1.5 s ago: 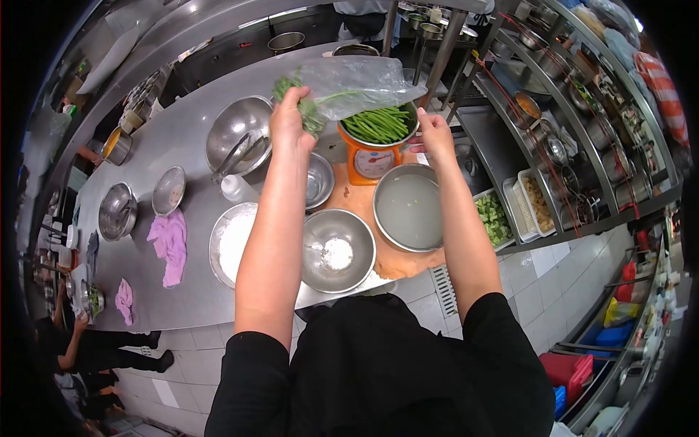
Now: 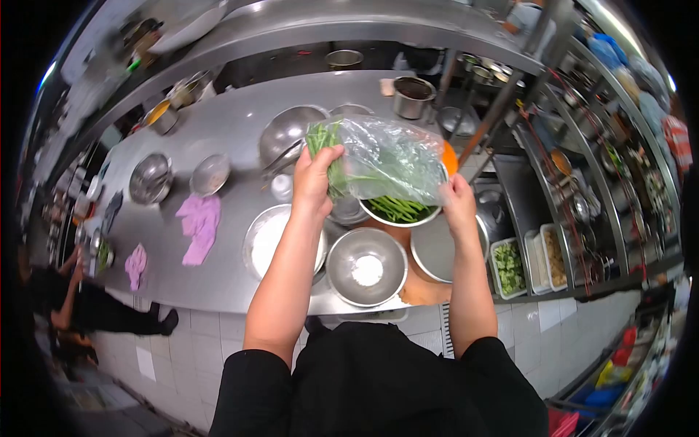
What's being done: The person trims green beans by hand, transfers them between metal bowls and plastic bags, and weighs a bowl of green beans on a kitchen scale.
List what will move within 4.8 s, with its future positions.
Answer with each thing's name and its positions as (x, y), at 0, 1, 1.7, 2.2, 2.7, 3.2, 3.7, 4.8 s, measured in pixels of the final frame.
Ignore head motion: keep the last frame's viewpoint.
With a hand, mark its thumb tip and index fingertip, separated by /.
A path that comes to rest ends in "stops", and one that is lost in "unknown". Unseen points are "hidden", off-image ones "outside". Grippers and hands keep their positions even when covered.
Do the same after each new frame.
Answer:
metal bowl full of green beans: (402, 199) (199, 279) (124, 237) (182, 235) (252, 126) (272, 116) stops
clear plastic bag of green beans: (371, 156) (159, 320) (123, 303) (141, 285) (144, 270) (161, 252) (156, 268) (120, 236)
large metal mixing bowl with tongs: (291, 139) (291, 139) (291, 139) (291, 139) (291, 139) (314, 140) (344, 133) (344, 133)
left hand: (338, 146)/(334, 137) (123, 334)/(126, 326) (102, 298)/(107, 293) (109, 275)/(115, 270) (115, 255)/(123, 250) (128, 232)/(136, 228) (122, 253)/(129, 248) (93, 283)/(93, 282)
right hand: (442, 181)/(448, 189) (201, 279)/(205, 281) (127, 231)/(131, 233) (175, 243)/(178, 249) (239, 132)/(245, 134) (290, 144)/(293, 149) (210, 180)/(218, 174) (120, 238)/(123, 232)

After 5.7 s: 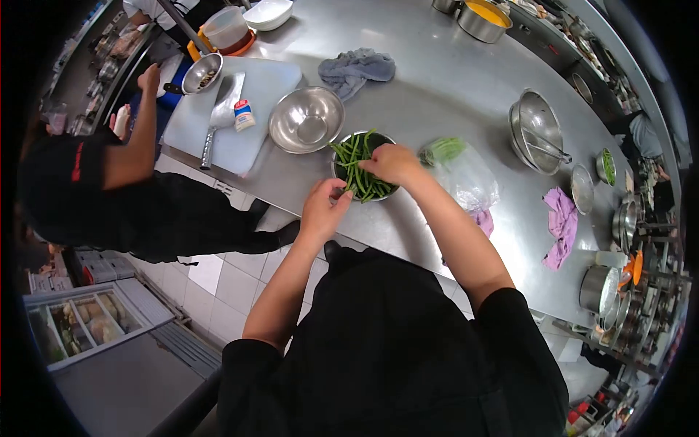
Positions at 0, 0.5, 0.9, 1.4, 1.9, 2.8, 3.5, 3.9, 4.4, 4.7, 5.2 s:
bunch of green beans: hidden hidden (408, 169) (400, 189) (428, 195) (396, 189) (429, 197) (418, 174) (422, 184) (413, 186) (425, 184)
left hand: (349, 192)/(343, 183) (356, 174)/(347, 171) (352, 167)/(345, 166) (379, 194)/(375, 193) (373, 167)/(368, 162) (383, 203)/(378, 199) (376, 142)/(368, 146) (379, 150)/(373, 155) (371, 165)/(374, 160) (375, 178)/(388, 178) (392, 186)/(395, 182)
right hand: (367, 164)/(379, 160) (381, 153)/(382, 162) (412, 161)/(403, 160) (398, 180)/(386, 180) (422, 188)/(417, 185) (389, 189)/(388, 196) (426, 179)/(422, 187) (410, 163)/(406, 163) (410, 178)/(413, 179) (402, 182)/(408, 184) (415, 177)/(418, 178)

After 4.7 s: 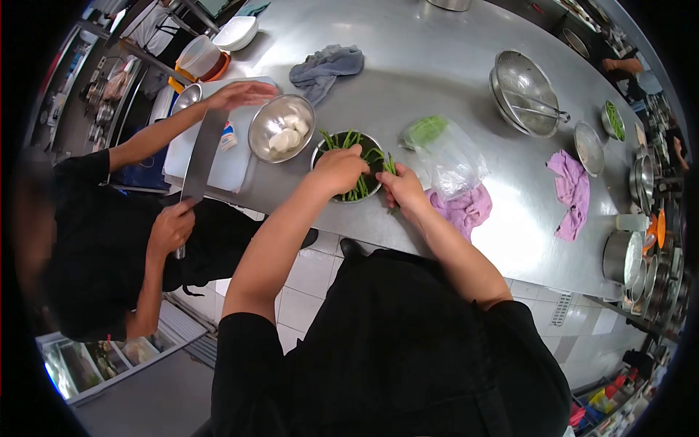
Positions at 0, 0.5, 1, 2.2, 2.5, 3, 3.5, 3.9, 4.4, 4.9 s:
bunch of green beans: (390, 175) (403, 170) (411, 170) (407, 160) (409, 161) (405, 152) (397, 152) (397, 152) (393, 143) (421, 155)
left hand: (350, 173)/(365, 171) (369, 179)/(373, 174) (365, 153)/(367, 161) (374, 167)/(372, 160) (358, 140)/(356, 144) (365, 180)/(375, 171) (359, 185)/(366, 175) (357, 144)/(353, 149) (372, 135)/(369, 152) (366, 161)/(363, 158)
right hand: (377, 172)/(385, 174) (390, 165)/(395, 166) (400, 156)/(396, 157) (393, 154)/(399, 157) (394, 149)/(393, 153) (391, 144)/(389, 148) (385, 154)/(386, 152) (386, 154)/(386, 153) (383, 148)/(385, 143) (416, 150)/(410, 138)

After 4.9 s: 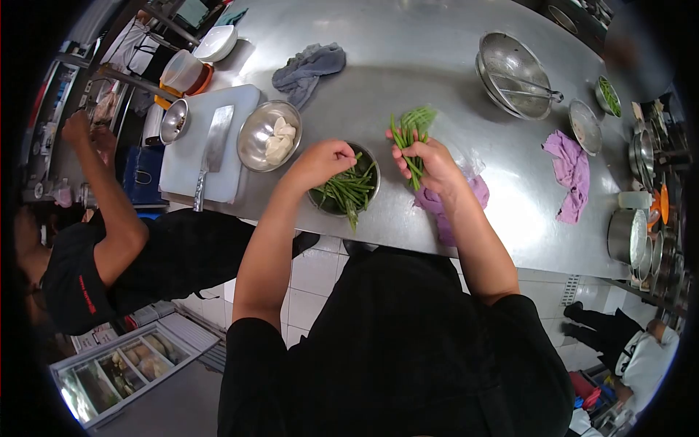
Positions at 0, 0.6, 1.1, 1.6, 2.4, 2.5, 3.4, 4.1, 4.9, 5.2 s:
left hand: (354, 161)/(351, 158) (354, 148)/(345, 152) (359, 145)/(351, 145) (347, 147)/(346, 154) (365, 179)/(360, 172) (361, 173)/(357, 167) (344, 184)/(347, 177) (359, 190)/(359, 182) (359, 161)/(358, 163) (348, 154)/(352, 158)
right hand: (402, 146)/(396, 134) (388, 143)/(383, 143) (386, 129)/(382, 126) (397, 132)/(399, 137) (389, 130)/(395, 139) (394, 128)/(396, 136) (381, 139)/(383, 134) (381, 128)/(384, 136) (391, 129)/(391, 135) (381, 135)/(378, 136)

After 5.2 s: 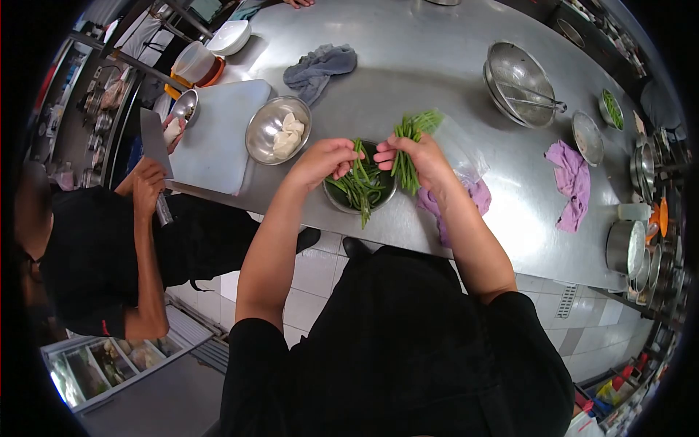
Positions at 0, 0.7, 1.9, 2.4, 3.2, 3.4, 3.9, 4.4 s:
bunch of green beans: (405, 155) (419, 152) (409, 148) (426, 147) (419, 148) (395, 155) (404, 155) (398, 164)
left hand: (357, 150)/(360, 155) (350, 147)/(347, 144) (361, 130)/(357, 127) (365, 169)/(361, 162) (360, 144)/(349, 151) (375, 138)/(367, 144) (372, 170)/(363, 167) (369, 167)/(364, 162)
right hand: (390, 134)/(387, 135) (410, 137)/(405, 122) (396, 135)/(398, 128) (412, 133)/(415, 125) (404, 135)/(406, 130) (382, 142)/(379, 130) (391, 142)/(389, 134) (385, 154)/(383, 149)

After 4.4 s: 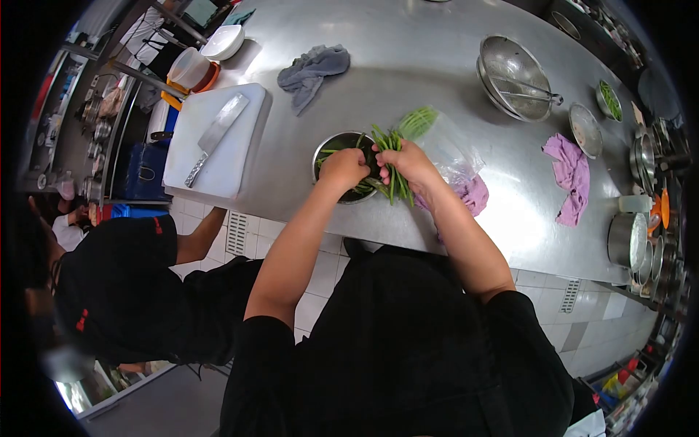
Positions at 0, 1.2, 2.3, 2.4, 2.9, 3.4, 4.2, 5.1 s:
bunch of green beans: (392, 163) (409, 139) (356, 158) (367, 154) (377, 152) (352, 153) (380, 148) (376, 152)
left hand: (364, 167)/(359, 161) (343, 138)/(339, 135) (333, 147)/(326, 144) (329, 142)/(322, 137) (314, 154)/(311, 148) (331, 151)/(329, 144) (330, 180)/(328, 173) (342, 145)/(346, 150)
right hand: (378, 153)/(376, 148) (398, 121)/(402, 113) (340, 149)/(339, 147) (350, 143)/(349, 141) (361, 141)/(360, 137) (344, 148)/(341, 138) (367, 136)/(369, 126) (357, 137)/(358, 132)

